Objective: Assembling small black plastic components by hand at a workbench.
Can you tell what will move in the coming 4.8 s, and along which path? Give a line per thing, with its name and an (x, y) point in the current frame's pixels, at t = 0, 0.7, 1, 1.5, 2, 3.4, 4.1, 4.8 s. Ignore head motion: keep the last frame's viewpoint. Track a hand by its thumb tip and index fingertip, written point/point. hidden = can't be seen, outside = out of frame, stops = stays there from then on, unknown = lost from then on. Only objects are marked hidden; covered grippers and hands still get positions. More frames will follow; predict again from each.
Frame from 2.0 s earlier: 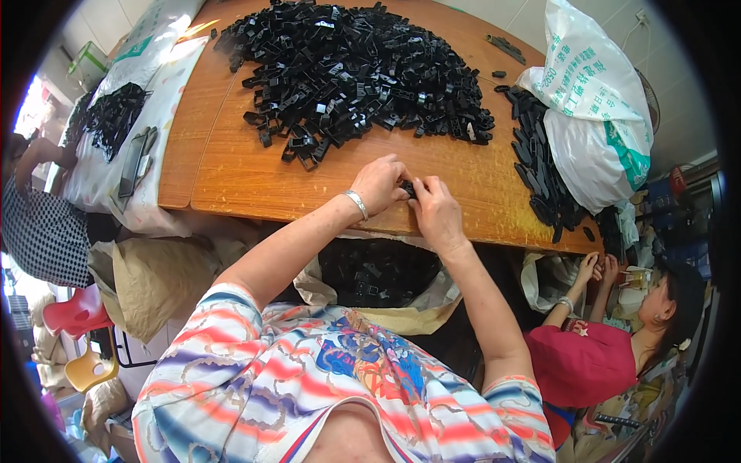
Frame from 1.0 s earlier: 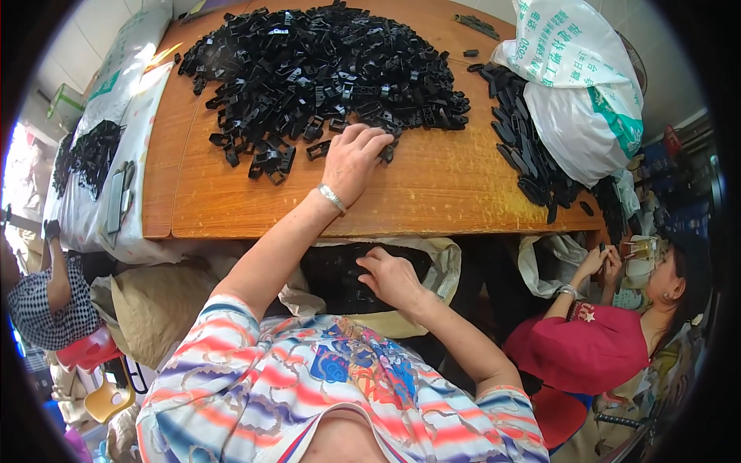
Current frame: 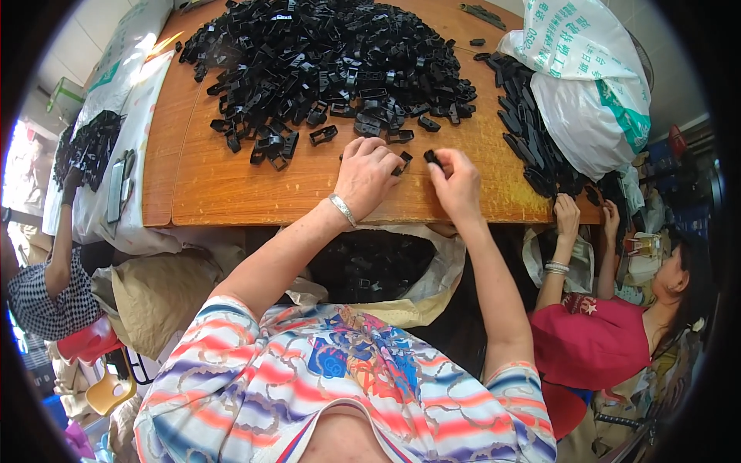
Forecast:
black plastic buckle frame: (401, 163) (424, 193) (407, 185) (396, 181) (391, 180) hidden hidden hidden
black plastic buckle insert: (433, 159) (450, 187) (437, 191) (416, 184) (399, 183) hidden hidden hidden
black plastic buckle frame: hidden (353, 159) (353, 159) hidden hidden (397, 167) (402, 177) hidden
black plastic buckle insert: (428, 124) (428, 124) (428, 124) (428, 124) (428, 124) (409, 171) (409, 180) hidden
black plastic buckle frame: hidden hidden hidden hidden hidden (364, 138) (364, 138) (396, 163)
left hand: (396, 181)/(401, 163) (419, 191)/(424, 184) (403, 194)/(399, 181) (393, 185)/(394, 167) (390, 186)/(388, 171) (395, 174)/(394, 160) (398, 178)/(396, 164) (394, 174)/(389, 159)
right hand: (432, 164)/(439, 153) (447, 193)/(454, 181) (436, 198)/(441, 186) (417, 189)/(420, 175) (406, 192)/(400, 176) (413, 175)/(408, 164) (412, 191)/(406, 174) (412, 122)/(406, 113)

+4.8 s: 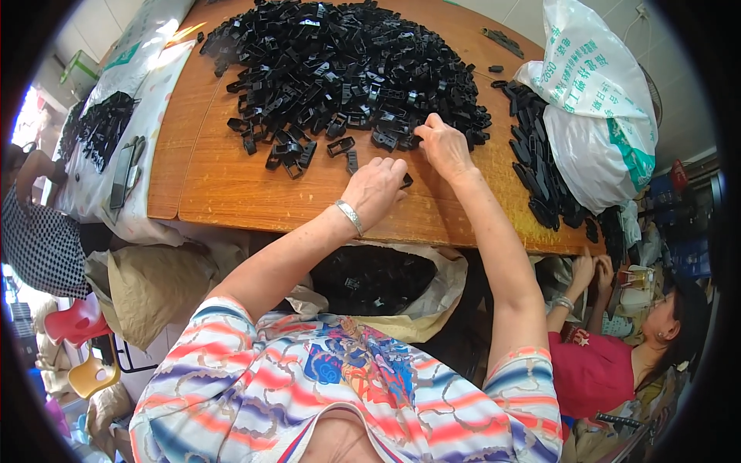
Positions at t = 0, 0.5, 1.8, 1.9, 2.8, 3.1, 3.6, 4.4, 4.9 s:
black plastic buckle insert: (410, 142) (435, 180) hidden hidden hidden hidden hidden hidden hidden
black plastic buckle frame: (352, 161) (352, 161) (366, 167) (369, 168) (389, 167) (399, 181) (390, 180) hidden hidden
black plastic buckle insert: hidden hidden hidden hidden (430, 152) (416, 168) (403, 182) hidden hidden
black plastic buckle frame: (340, 146) (340, 146) (340, 146) (340, 146) (340, 146) (340, 146) (340, 146) (364, 154) (398, 181)
left hand: (402, 191)/(398, 176) (396, 186)/(410, 179) (355, 173)/(359, 161) (360, 175)/(363, 164) (392, 182)/(385, 169) (396, 186)/(393, 171) (386, 186)/(384, 173) (351, 160)/(350, 156) (388, 190)/(390, 174)
right hand: (423, 141)/(418, 132) (432, 190)/(441, 182) (411, 196)/(411, 189) (423, 179)/(422, 172) (424, 159)/(431, 153) (416, 177)/(420, 163) (403, 188)/(402, 174) (460, 159)/(464, 153) (438, 155)/(451, 149)

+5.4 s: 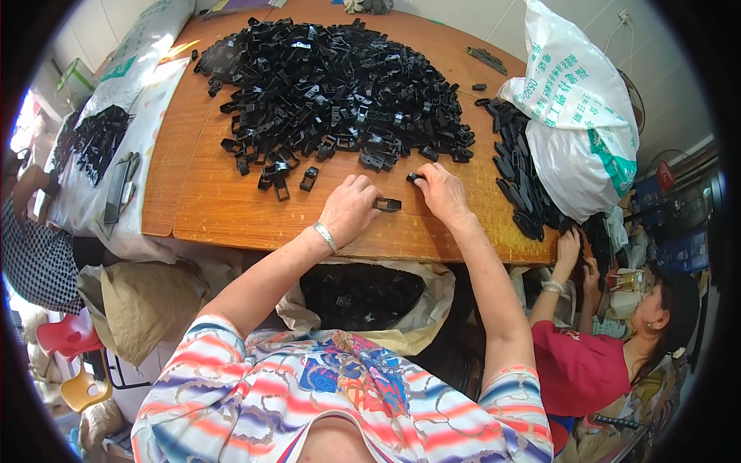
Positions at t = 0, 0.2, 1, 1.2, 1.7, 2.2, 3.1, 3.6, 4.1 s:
black plastic buckle insert: (413, 177) (417, 185) (391, 201) (387, 204) hidden hidden hidden hidden hidden
black plastic buckle frame: hidden hidden hidden hidden (376, 163) (372, 172) (378, 200) (376, 200) (372, 237)
black plastic buckle insert: hidden hidden (428, 153) (428, 153) (428, 153) (423, 162) (416, 212) (387, 202) (372, 240)
left hand: (376, 210)/(378, 194) (376, 210)/(378, 193) (376, 208)/(374, 195) (376, 208)/(375, 194) (376, 177)/(373, 159) (372, 180)/(370, 167) (369, 205)/(369, 187) (369, 206)/(367, 193) (373, 210)/(371, 195)
right hand: (419, 180)/(420, 173) (420, 177)/(422, 175) (398, 205)/(395, 198) (396, 212)/(395, 201) (392, 226)/(399, 216) (423, 166)/(429, 155) (418, 218)/(418, 204) (386, 208)/(386, 195) (380, 229)/(382, 221)

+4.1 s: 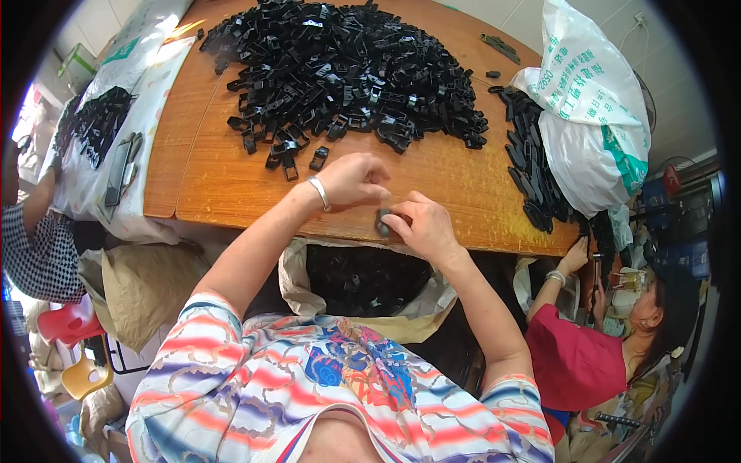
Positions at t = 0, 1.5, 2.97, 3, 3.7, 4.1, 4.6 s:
black plastic buckle frame: hidden hidden (403, 144) (406, 142) (404, 175) (399, 179) (402, 186)
black plastic buckle insert: hidden hidden hidden hidden hidden (450, 178) (432, 187)
black plastic buckle insert: hidden hidden hidden hidden hidden (459, 166) (450, 183)
left hand: (385, 194)/(383, 178) (390, 191)/(403, 180) (400, 161)/(396, 148) (404, 158)/(397, 144) (391, 181)/(391, 172) (384, 188)/(385, 180) (384, 190)/(386, 181)
right hand: (392, 214)/(394, 205) (423, 198)/(428, 185) (427, 246)/(428, 232) (434, 230)/(435, 217) (464, 148)/(470, 139) (453, 166)/(458, 159) (447, 171)/(456, 179)

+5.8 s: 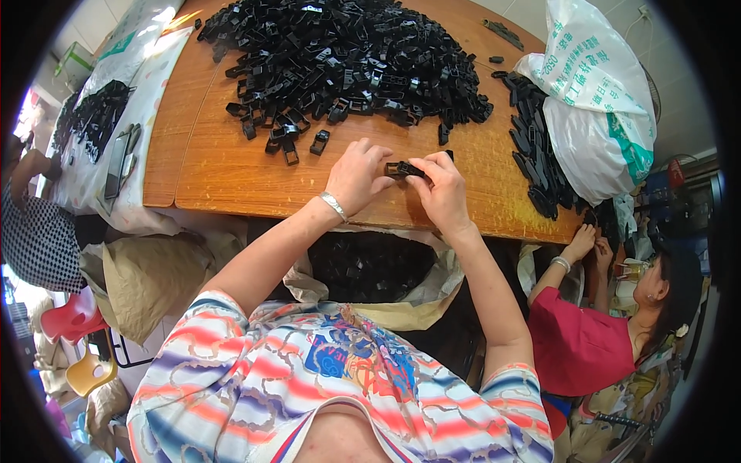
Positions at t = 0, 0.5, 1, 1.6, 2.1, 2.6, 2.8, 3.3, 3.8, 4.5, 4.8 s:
black plastic buckle insert: (412, 170) (403, 167) (396, 170) hidden hidden hidden hidden hidden hidden hidden hidden
black plastic buckle insert: (449, 154) (449, 154) (449, 154) (448, 163) (439, 179) (417, 183) (413, 185) (394, 173) (382, 178) (386, 193) hidden
black plastic buckle frame: hidden hidden hidden hidden (397, 143) (380, 170) (376, 167) (379, 173) (375, 176) (382, 191) hidden
left hand: (390, 177)/(388, 158) (388, 174)/(387, 161) (387, 172)/(386, 159) (402, 124)/(405, 116) (406, 144)/(401, 126) (380, 153)/(375, 150) (368, 157)/(380, 150) (375, 182)/(377, 164) (373, 185)/(369, 170) (375, 188)/(368, 180) (396, 139)/(391, 130)
right hand: (412, 178)/(413, 160) (405, 173)/(401, 156) (397, 178)/(398, 154) (457, 166)/(449, 155) (430, 184)/(435, 172) (410, 190)/(419, 173) (408, 194)/(418, 180) (395, 180)/(399, 167) (387, 183)/(387, 170) (385, 202)/(387, 185) (419, 180)/(424, 168)

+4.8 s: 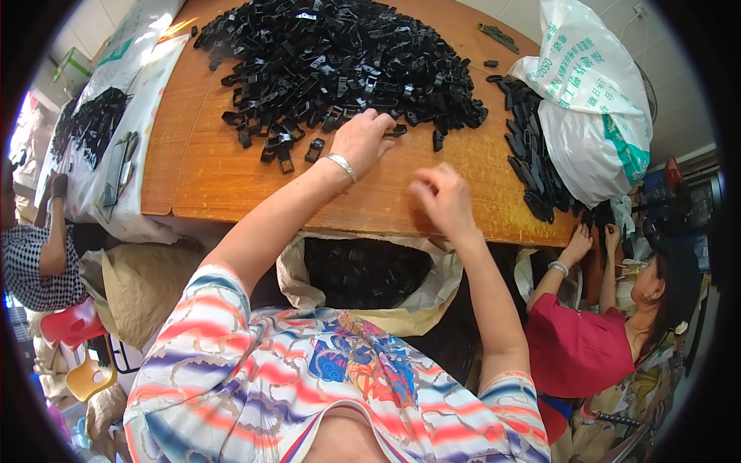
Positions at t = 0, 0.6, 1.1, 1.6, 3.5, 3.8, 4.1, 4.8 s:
black plastic buckle frame: (396, 131) (401, 177) (408, 177) (394, 174) (403, 230) stops
black plastic buckle insert: (438, 140) (429, 166) (418, 182) (406, 175) (410, 229) stops
black plastic buckle frame: hidden hidden hidden hidden (396, 164) (394, 162) (392, 165) (394, 195)
black plastic buckle insert: hidden hidden hidden hidden (413, 154) (403, 164) (396, 167) (400, 196)
black plastic buckle frame: (314, 149) (314, 149) (314, 149) (314, 149) (314, 149) (314, 149) (314, 149) (351, 158)
left hand: (390, 146)/(386, 137) (390, 182)/(390, 173) (403, 184)/(403, 171) (387, 181)/(387, 166) (387, 168)/(389, 152) (388, 168)/(389, 156) (388, 169)/(387, 158) (322, 153)/(314, 136)
right hand: (414, 186)/(418, 175) (425, 167)/(429, 155) (416, 186)/(422, 174) (407, 181)/(409, 169) (415, 160)/(416, 147) (406, 168)/(401, 156) (403, 175)/(400, 161) (424, 135)/(423, 125)

